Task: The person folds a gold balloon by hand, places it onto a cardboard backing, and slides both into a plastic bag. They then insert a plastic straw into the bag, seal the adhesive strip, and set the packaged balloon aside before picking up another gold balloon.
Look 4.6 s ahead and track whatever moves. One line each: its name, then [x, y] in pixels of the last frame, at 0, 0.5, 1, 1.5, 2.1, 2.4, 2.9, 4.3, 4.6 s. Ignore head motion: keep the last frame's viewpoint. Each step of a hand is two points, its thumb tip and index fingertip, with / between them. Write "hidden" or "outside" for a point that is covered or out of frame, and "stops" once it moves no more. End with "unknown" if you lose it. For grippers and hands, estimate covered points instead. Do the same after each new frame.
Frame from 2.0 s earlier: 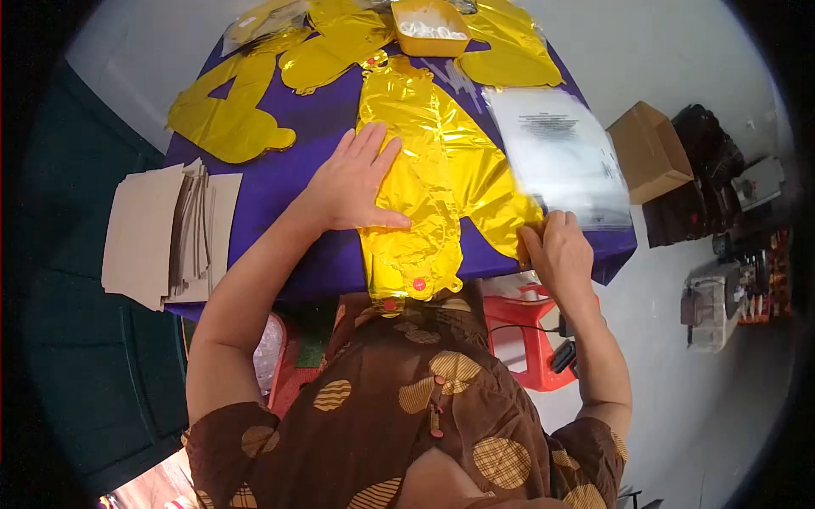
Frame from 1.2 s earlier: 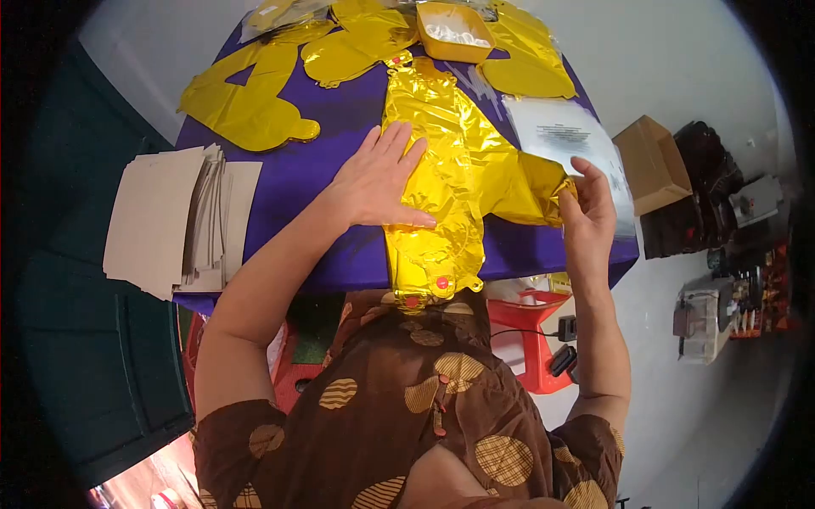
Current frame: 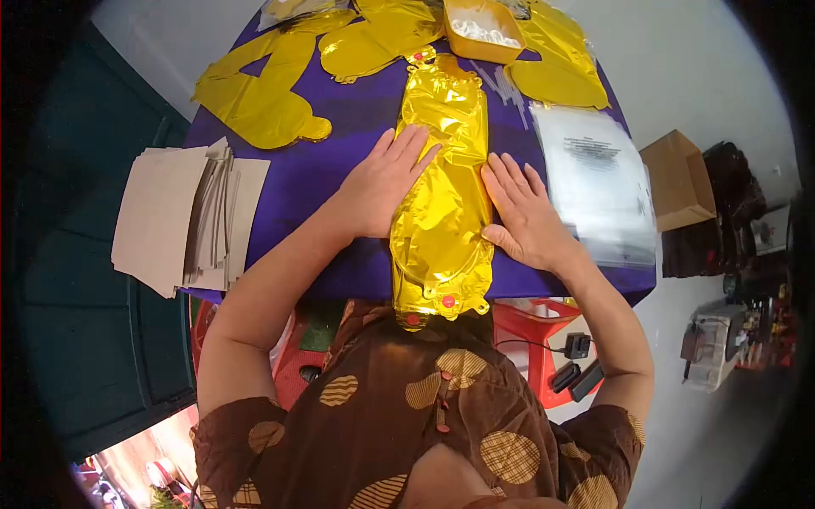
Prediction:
left hand: [423, 210]/[435, 146] [419, 201]/[434, 146] [426, 205]/[435, 145] [427, 207]/[436, 147] [431, 223]/[444, 138] [377, 190]/[400, 131] [370, 175]/[403, 156] [373, 209]/[410, 180] [374, 215]/[409, 197]
right hand: [481, 228]/[492, 167] [461, 173]/[474, 129] [452, 203]/[477, 140] [444, 215]/[475, 149] [439, 229]/[450, 167] [437, 235]/[446, 168] [441, 233]/[457, 161] [439, 236]/[441, 175] [436, 237]/[439, 177]

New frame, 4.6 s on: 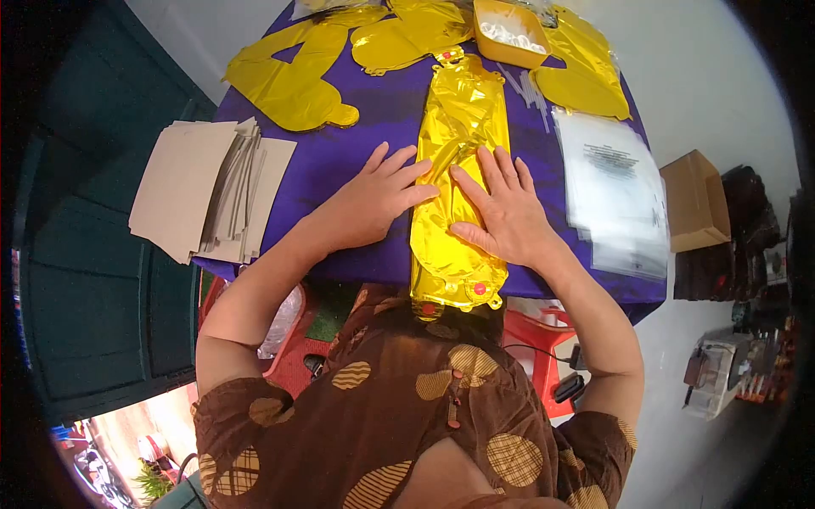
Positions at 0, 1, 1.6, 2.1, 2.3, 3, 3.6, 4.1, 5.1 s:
gold foil balloon: [460, 169] [464, 179] [461, 179] [461, 182] [461, 184] [462, 182] [464, 184] [464, 190] [472, 205]
left hand: [394, 202]/[430, 187] [391, 203]/[426, 190] [394, 203]/[428, 189] [389, 202]/[426, 188] [391, 201]/[427, 188] [397, 196]/[427, 177] [397, 200]/[430, 189] [392, 204]/[429, 196] [404, 248]/[424, 226]
right hand: [453, 227]/[460, 170] [462, 295]/[450, 260] [477, 135]/[481, 123] [451, 134]/[466, 118] [457, 132]/[466, 115] [488, 196]/[497, 152] [507, 217]/[516, 164] [466, 291]/[448, 256] [497, 272]/[487, 255]

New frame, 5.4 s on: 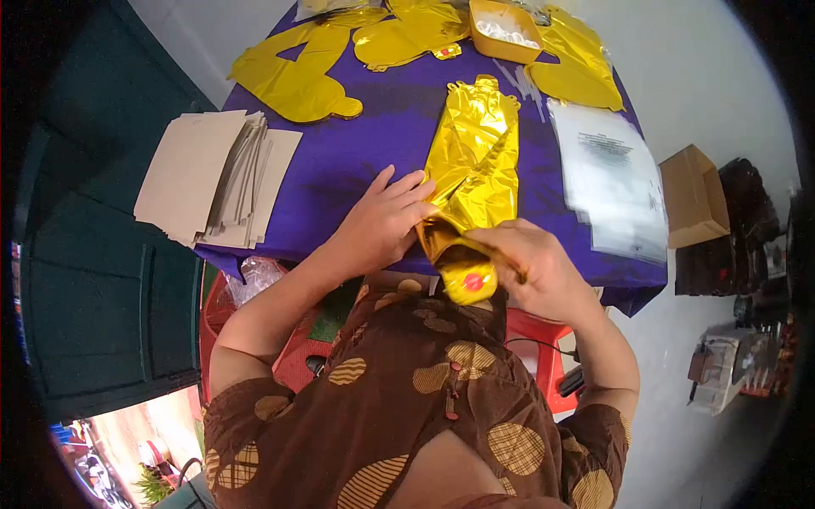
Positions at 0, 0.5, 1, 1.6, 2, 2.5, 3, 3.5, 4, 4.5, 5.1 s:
gold foil balloon: [474, 188] [472, 202] [461, 204] [462, 204] [467, 167] [467, 156] [462, 153] [460, 152] [464, 151] [467, 169] [470, 254]
left hand: [413, 229]/[431, 208] [409, 227]/[431, 210] [408, 245]/[425, 222] [408, 243]/[423, 231] [417, 218]/[412, 213] [416, 191]/[410, 178] [405, 192]/[396, 153] [407, 202]/[402, 159] [470, 221]/[474, 163] [470, 239]/[476, 180] [421, 300]/[419, 259]
right hand: [487, 273]/[476, 238] [522, 276]/[518, 234] [501, 268]/[496, 247] [497, 266]/[495, 246] [501, 241]/[504, 227] [510, 218]/[540, 172] [512, 212]/[527, 157] [507, 208]/[520, 157] [505, 204]/[524, 154] [518, 273]/[514, 292] [493, 307]/[476, 313]

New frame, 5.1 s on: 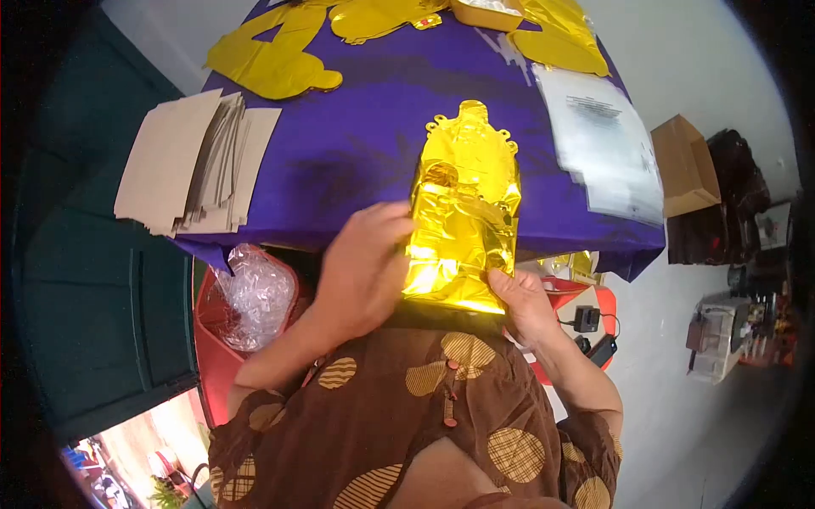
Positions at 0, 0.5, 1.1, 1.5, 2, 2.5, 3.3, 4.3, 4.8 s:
gold foil balloon: [465, 216] [458, 233] [461, 243] [455, 243] [450, 245] [441, 246] [435, 247] [431, 304] [437, 299]
left hand: [417, 267]/[412, 222] [422, 298]/[435, 281] [415, 303]/[427, 293] [415, 306]/[427, 295] [414, 309]/[423, 298] [402, 263]/[416, 254] [395, 257]/[415, 252] [388, 251]/[401, 252] [397, 255]/[403, 258]
right hand: [492, 274]/[475, 281] [480, 294]/[477, 317] [509, 246]/[492, 251] [501, 242]/[482, 255] [482, 258]/[467, 258] [475, 259]/[464, 264] [472, 258]/[457, 264] [480, 276]/[470, 289] [496, 266]/[469, 254]

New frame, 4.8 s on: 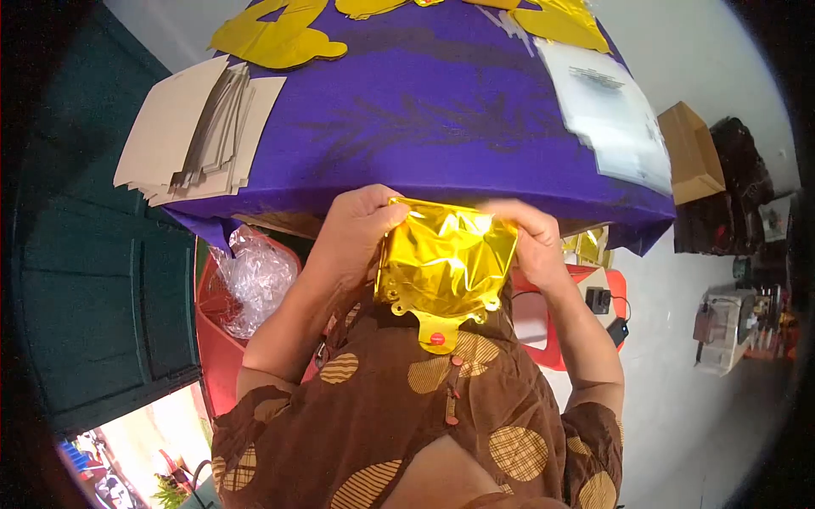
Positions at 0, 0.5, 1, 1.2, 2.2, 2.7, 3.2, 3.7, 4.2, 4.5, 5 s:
gold foil balloon: [447, 257] [450, 234] [458, 173] [461, 139] [447, 71] [457, 80] [459, 86] [444, 79] [446, 87] stops
left hand: [403, 208]/[410, 213] [406, 175]/[415, 181] [433, 156]/[449, 140] [436, 120]/[450, 106] [419, 70]/[435, 68] [433, 85]/[446, 79] [438, 94]/[452, 88] [422, 87]/[436, 82] [425, 95]/[438, 88] stops
right hand: [509, 222]/[480, 209] [501, 192]/[490, 200] [511, 130]/[500, 136] [511, 103]/[496, 109] [543, 94]/[547, 50] [475, 146]/[469, 120] [471, 113]/[481, 77] [459, 134]/[484, 83] [474, 133]/[479, 118] [475, 115]/[482, 99] [463, 119]/[465, 95]

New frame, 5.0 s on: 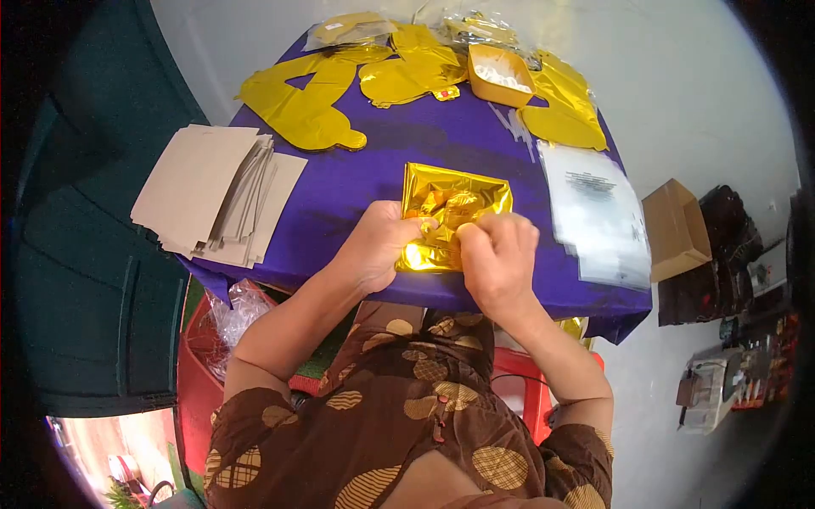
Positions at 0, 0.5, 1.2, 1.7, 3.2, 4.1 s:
gold foil balloon: [453, 215] [445, 213] [443, 211] [560, 237] [567, 239] [566, 243]
cardboard backing sheet: [192, 183] [192, 183] [192, 183] [187, 176] [427, 221] [449, 219]
left hand: [436, 220]/[449, 212] [427, 218]/[440, 212] [408, 226]/[422, 229] [207, 230]/[187, 221] [468, 272]/[467, 206] [505, 66]/[503, 68]
right hand: [464, 243]/[469, 226] [455, 266]/[453, 233] [498, 255]/[480, 223] [579, 259]/[572, 240] [586, 260]/[577, 244] [582, 263]/[575, 248]

